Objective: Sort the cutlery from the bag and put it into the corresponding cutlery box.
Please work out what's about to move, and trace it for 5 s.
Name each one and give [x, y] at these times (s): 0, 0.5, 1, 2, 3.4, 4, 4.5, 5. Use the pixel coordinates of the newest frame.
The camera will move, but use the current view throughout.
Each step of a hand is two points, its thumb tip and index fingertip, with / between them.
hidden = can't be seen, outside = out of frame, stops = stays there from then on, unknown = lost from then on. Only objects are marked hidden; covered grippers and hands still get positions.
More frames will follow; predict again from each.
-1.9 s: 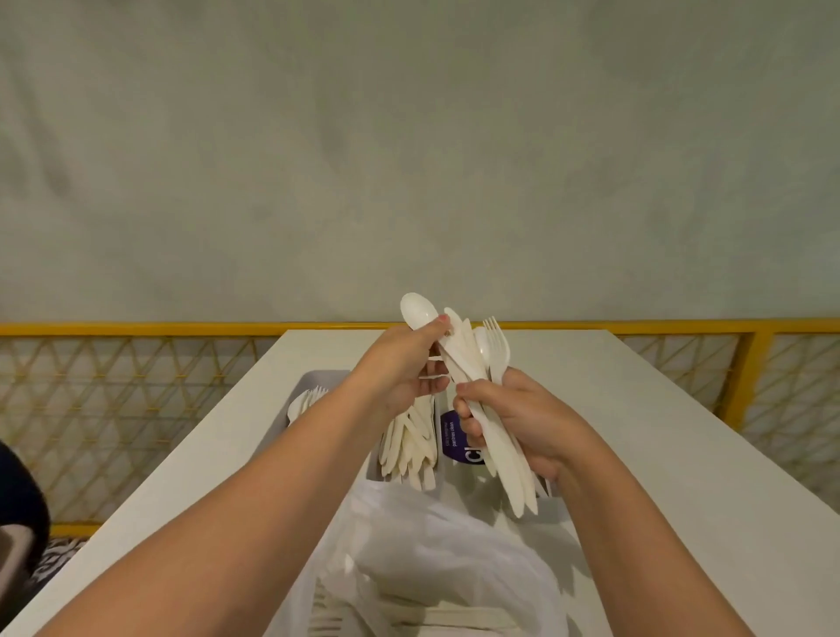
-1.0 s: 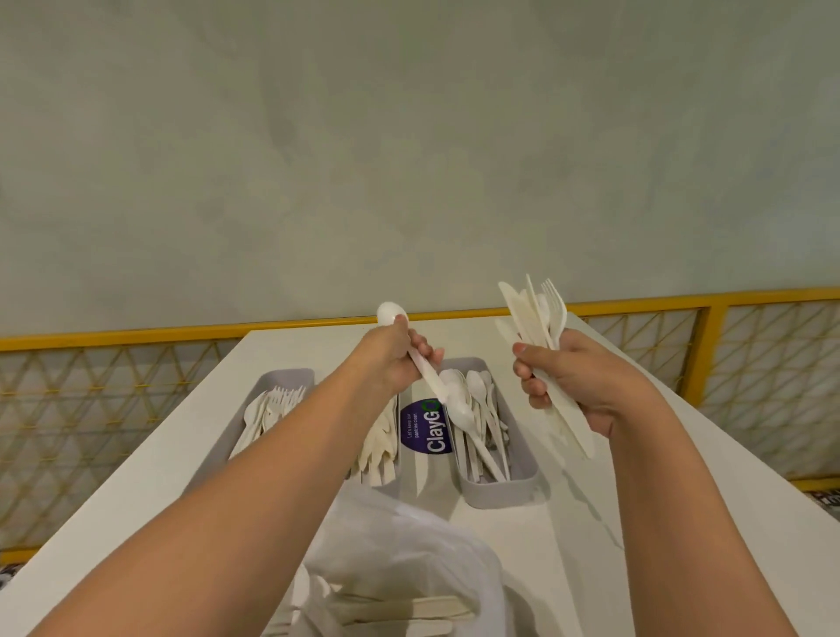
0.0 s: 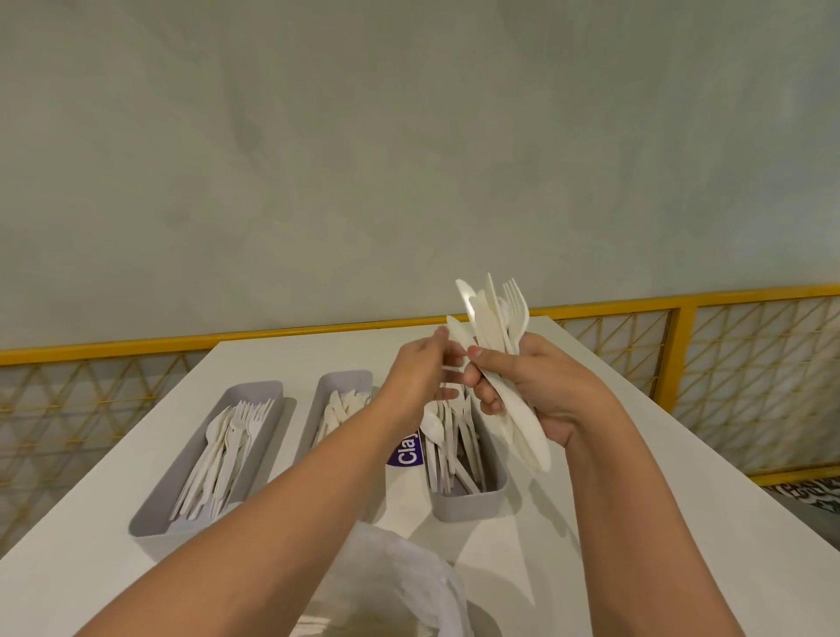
bunch of mixed white cutlery: [505, 368] [495, 369] [496, 372] [479, 379] [475, 384] [470, 386] [469, 389] [458, 392]
few white plastic knives: [479, 361] [439, 342] [451, 373] [429, 337] [378, 364] [342, 445] hidden hidden
white plastic knife: hidden hidden hidden hidden hidden [466, 373] [464, 375] [439, 370]
left hand: [447, 329]/[466, 353] [419, 306]/[430, 314] [448, 349]/[438, 368] [462, 328]/[471, 348] [373, 346]/[387, 344] [332, 409]/[329, 409] [410, 338]/[410, 355] [427, 350]/[436, 364]
right hand: [464, 350]/[462, 367] [450, 350]/[444, 357] [451, 353]/[440, 364] [440, 350]/[433, 376] [436, 363]/[427, 385] [434, 368]/[424, 384] [435, 372]/[429, 386] [415, 372]/[416, 396]

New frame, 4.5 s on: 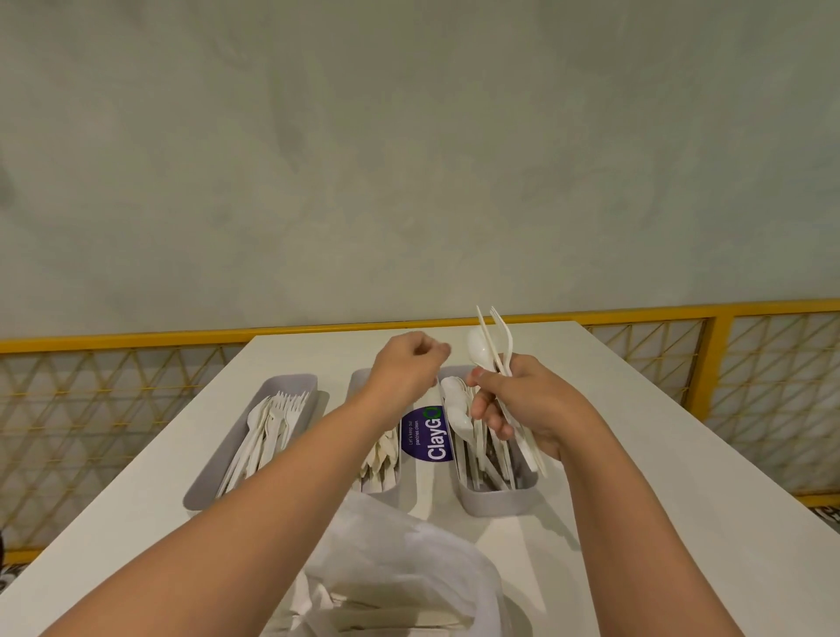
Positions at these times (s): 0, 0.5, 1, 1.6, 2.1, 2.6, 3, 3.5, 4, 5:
white plastic bag: [394, 571] [394, 571] [394, 571] [394, 571] [394, 571] [394, 571] [394, 571] [394, 571] [394, 571] outside
white plastic knife: [500, 374] [476, 369] [389, 411] hidden hidden hidden hidden hidden hidden hidden
white plastic spoon: [501, 391] [498, 395] [496, 403] [511, 392] [501, 388] [465, 419] hidden hidden hidden hidden
white plastic fork: hidden hidden hidden hidden hidden [534, 371] [534, 373] [450, 360] [256, 421] hidden
left hand: [446, 337]/[445, 353] [464, 349]/[472, 363] [368, 378]/[377, 381] [425, 358]/[419, 357] [491, 361]/[503, 383] [465, 405]/[454, 412] [488, 388]/[503, 374] [438, 375]/[448, 381] [252, 423]/[253, 416] [295, 563]/[312, 554]
right hand: [472, 370]/[466, 383] [453, 369]/[454, 392] [470, 370]/[456, 382] [490, 365]/[477, 381] [493, 382]/[477, 383] [502, 338]/[489, 363] [508, 334]/[510, 354] [469, 335]/[460, 352] [391, 392]/[391, 374] [293, 629]/[310, 581]

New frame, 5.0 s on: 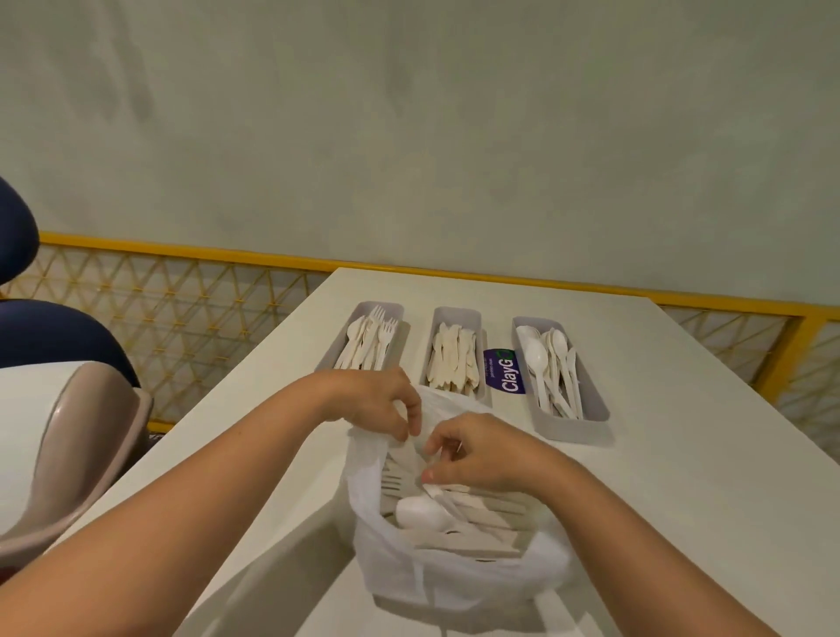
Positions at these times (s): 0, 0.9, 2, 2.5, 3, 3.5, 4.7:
white plastic bag: [453, 512] [453, 515] [466, 472] stops
bunch of white forks and knives: [446, 499] [454, 470] [516, 358] [536, 315] [539, 319] [550, 310] [559, 322]
few white plastic forks: hidden hidden hidden hidden [525, 295] [533, 288] [359, 338]
left hand: [410, 434]/[421, 432] [372, 424]/[414, 389] [391, 441]/[424, 437] [477, 323]/[495, 327] [532, 271]/[542, 289] [537, 260]/[552, 272] [355, 329]/[358, 336]
right hand: [414, 475]/[419, 451] [456, 495]/[459, 489] [493, 349]/[485, 356] [510, 292]/[506, 294] [520, 296]/[498, 306] [542, 273]/[514, 283] [531, 291]/[521, 304]

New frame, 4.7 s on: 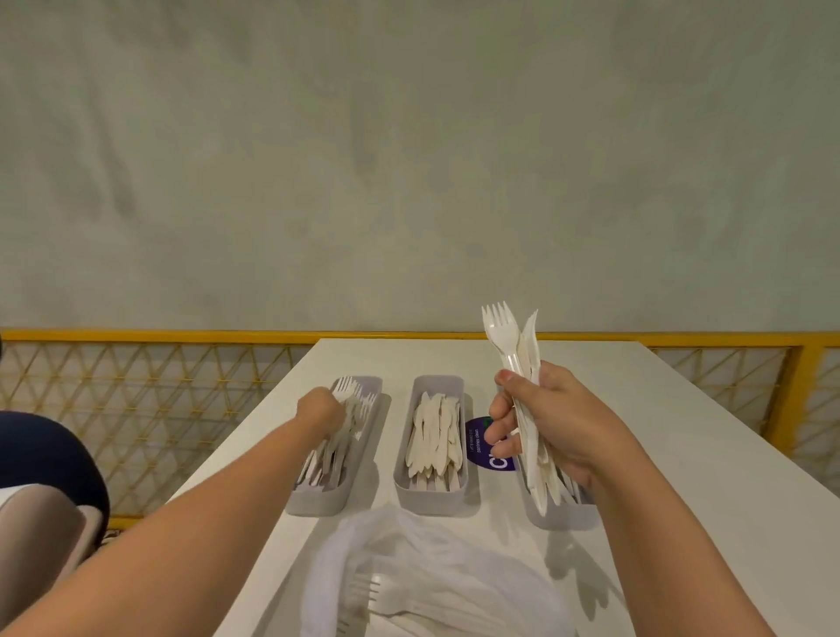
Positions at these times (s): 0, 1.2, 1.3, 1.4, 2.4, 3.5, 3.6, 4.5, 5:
white plastic fork: [516, 378] [496, 374] [484, 371] [473, 367] [335, 427] hidden hidden hidden hidden
few white plastic knives: hidden hidden hidden hidden hidden [454, 375] [438, 391] hidden hidden
white plastic fork: hidden hidden hidden hidden hidden [540, 393] [543, 389] [544, 391] [490, 394]
left hand: [326, 414]/[330, 421] [490, 350]/[508, 361] [483, 345]/[494, 355] [472, 343]/[480, 350] [332, 428]/[329, 430] [437, 338]/[458, 344] [427, 364]/[441, 361] [479, 383]/[477, 371] [481, 366]/[509, 381]
right hand: [494, 369]/[487, 382] [500, 360]/[484, 372] [505, 364]/[490, 363] [503, 369]/[492, 360] [494, 384]/[486, 375] [511, 373]/[487, 391] [517, 371]/[493, 385] [542, 377]/[513, 364] [489, 382]/[476, 358]

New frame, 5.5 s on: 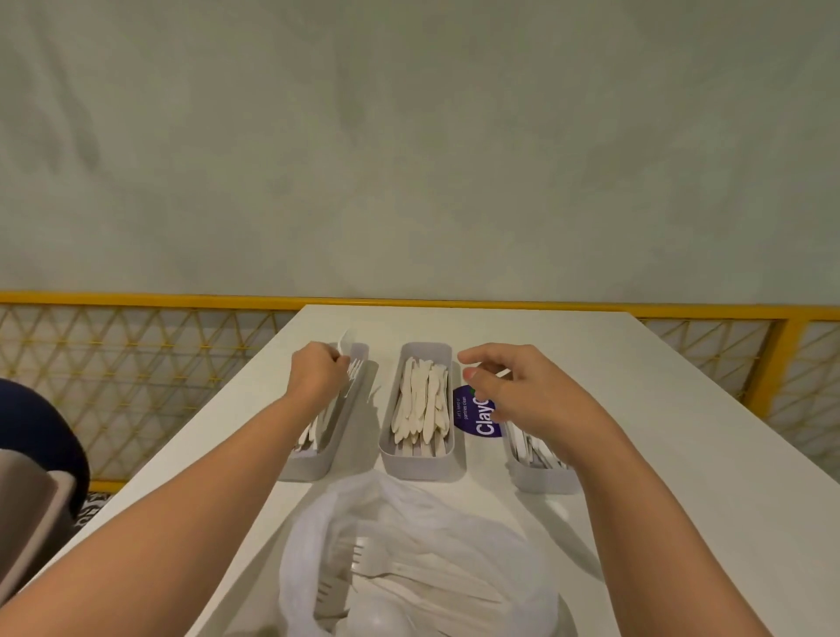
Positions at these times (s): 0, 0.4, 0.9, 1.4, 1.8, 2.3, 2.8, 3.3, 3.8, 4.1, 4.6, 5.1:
white plastic bag: [417, 562] [417, 562] [417, 562] outside [409, 624] [402, 626] [413, 611] [422, 610] [431, 563] stops
bunch of white knives and forks: hidden hidden [406, 593] [406, 593] [379, 594] [388, 633] [429, 560] [454, 488] [436, 439] [431, 400] [476, 362] [460, 370]
left hand: [339, 355]/[339, 381] [333, 385]/[337, 386] [377, 393]/[384, 396] [323, 543]/[367, 503] [323, 516]/[356, 467] [319, 529]/[351, 476] [324, 528]/[352, 475] [339, 507]/[382, 463] [391, 420]/[407, 417] [419, 362]/[428, 389] [437, 303]/[458, 341] [409, 302]/[424, 315]
right hand: [463, 362]/[453, 349] [457, 368]/[445, 358] [424, 407]/[408, 408] [399, 631]/[380, 552] [393, 621]/[380, 556] outside [448, 555]/[463, 577] [457, 475]/[435, 471] [428, 422]/[414, 421] [423, 380]/[404, 376] [457, 335]/[434, 334] [446, 350]/[426, 359]

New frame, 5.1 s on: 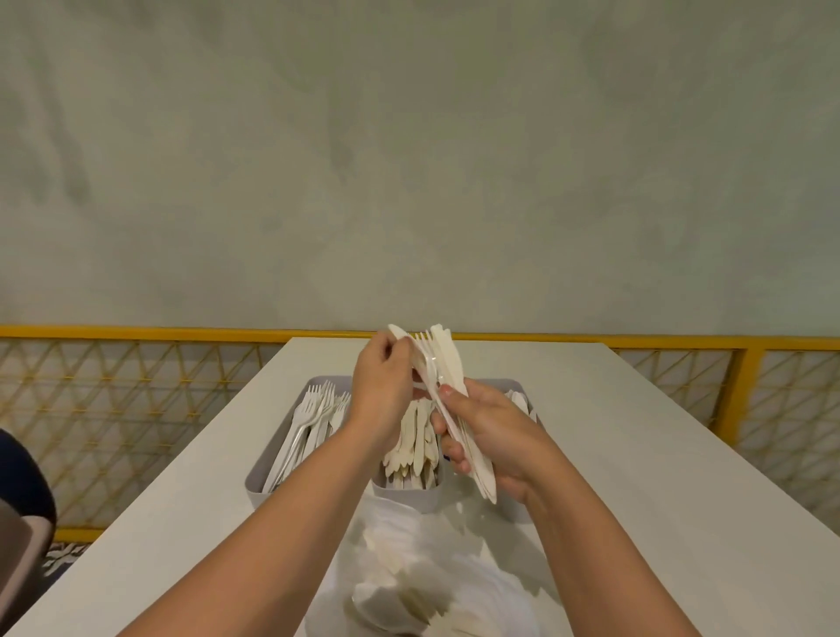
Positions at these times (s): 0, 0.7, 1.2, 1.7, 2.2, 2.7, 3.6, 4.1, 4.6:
bunch of white knives and forks: [453, 405] [461, 374] [458, 376] [467, 381] [506, 384] [510, 384] [486, 397] [466, 395] [460, 384]
few white plastic knives: hidden hidden [436, 351] [427, 340] [412, 411] [412, 435] hidden hidden hidden
left hand: [402, 339]/[416, 352] [474, 364]/[465, 387] [434, 348]/[441, 367] [429, 328]/[433, 338] [404, 379]/[413, 376] [409, 401]/[403, 387] [466, 378]/[482, 388] [450, 372]/[470, 381] [444, 358]/[480, 379]
right hand: [438, 385]/[419, 393] [459, 385]/[453, 377] [438, 382]/[452, 375] [445, 384]/[452, 380] [486, 375]/[476, 381] [492, 373]/[479, 387] [483, 375]/[459, 392] [468, 381]/[455, 411] [458, 389]/[434, 394]

